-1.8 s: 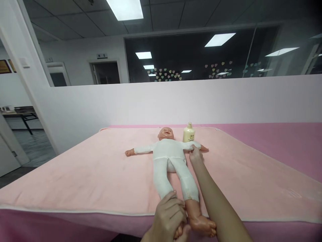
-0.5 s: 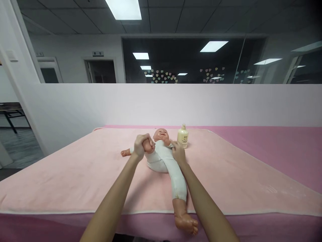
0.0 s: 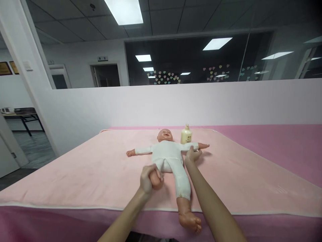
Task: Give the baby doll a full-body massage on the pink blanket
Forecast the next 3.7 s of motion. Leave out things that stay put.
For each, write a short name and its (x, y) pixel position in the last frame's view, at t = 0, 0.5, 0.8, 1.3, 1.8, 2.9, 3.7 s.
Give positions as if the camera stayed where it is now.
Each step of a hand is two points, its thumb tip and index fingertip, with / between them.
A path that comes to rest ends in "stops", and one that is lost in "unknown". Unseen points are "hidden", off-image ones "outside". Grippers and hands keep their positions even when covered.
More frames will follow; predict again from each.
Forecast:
left hand: (153, 159)/(157, 175) (149, 143)/(153, 155) (161, 170)/(166, 188) (161, 148)/(162, 158) (154, 147)/(155, 162) (163, 173)/(164, 189) (160, 176)/(162, 194)
right hand: (193, 147)/(198, 148) (188, 145)/(193, 142) (193, 150)/(198, 152) (181, 150)/(175, 143) (186, 145)/(186, 140) (190, 151)/(191, 151) (189, 151)/(191, 149)

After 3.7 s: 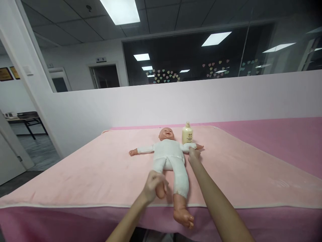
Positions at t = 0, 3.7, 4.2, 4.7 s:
right hand: (190, 148)/(192, 147) (193, 164)/(194, 161) (191, 152)/(191, 148) (186, 146)/(180, 146)

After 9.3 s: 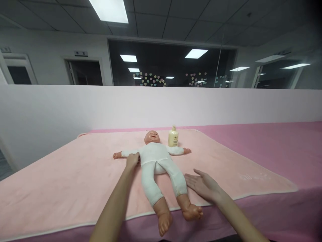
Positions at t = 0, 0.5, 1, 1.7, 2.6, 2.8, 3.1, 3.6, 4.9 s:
left hand: (139, 153)/(140, 157) (121, 148)/(119, 146) unknown
right hand: (191, 170)/(184, 172) (186, 142)/(180, 144) (185, 147)/(186, 148) (188, 147)/(185, 150) (190, 148)/(188, 152) (193, 148)/(190, 150) (184, 149)/(186, 151) (183, 149)/(186, 150) (190, 146)/(187, 151)

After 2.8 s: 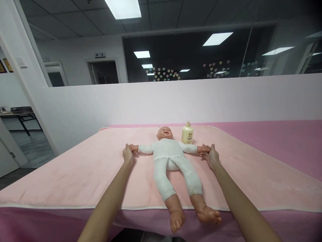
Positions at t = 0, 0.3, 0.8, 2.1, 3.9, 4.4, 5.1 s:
left hand: (129, 144)/(133, 145) (136, 146)/(132, 143) (136, 146)/(134, 143) (128, 144)/(131, 145) unknown
right hand: (211, 145)/(206, 147) (199, 146)/(202, 147) (199, 146)/(202, 147) (206, 143)/(203, 148) (199, 145)/(201, 146) (201, 145)/(202, 149) (203, 145)/(204, 147)

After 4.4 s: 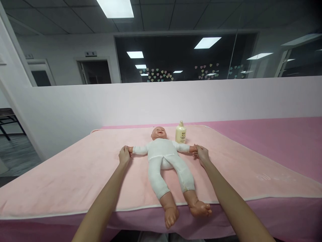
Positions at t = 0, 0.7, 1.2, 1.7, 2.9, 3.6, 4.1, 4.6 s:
left hand: (127, 147)/(130, 150) (124, 147)/(126, 143) (126, 148)/(129, 146) (128, 147)/(130, 147) (128, 145)/(129, 144) stops

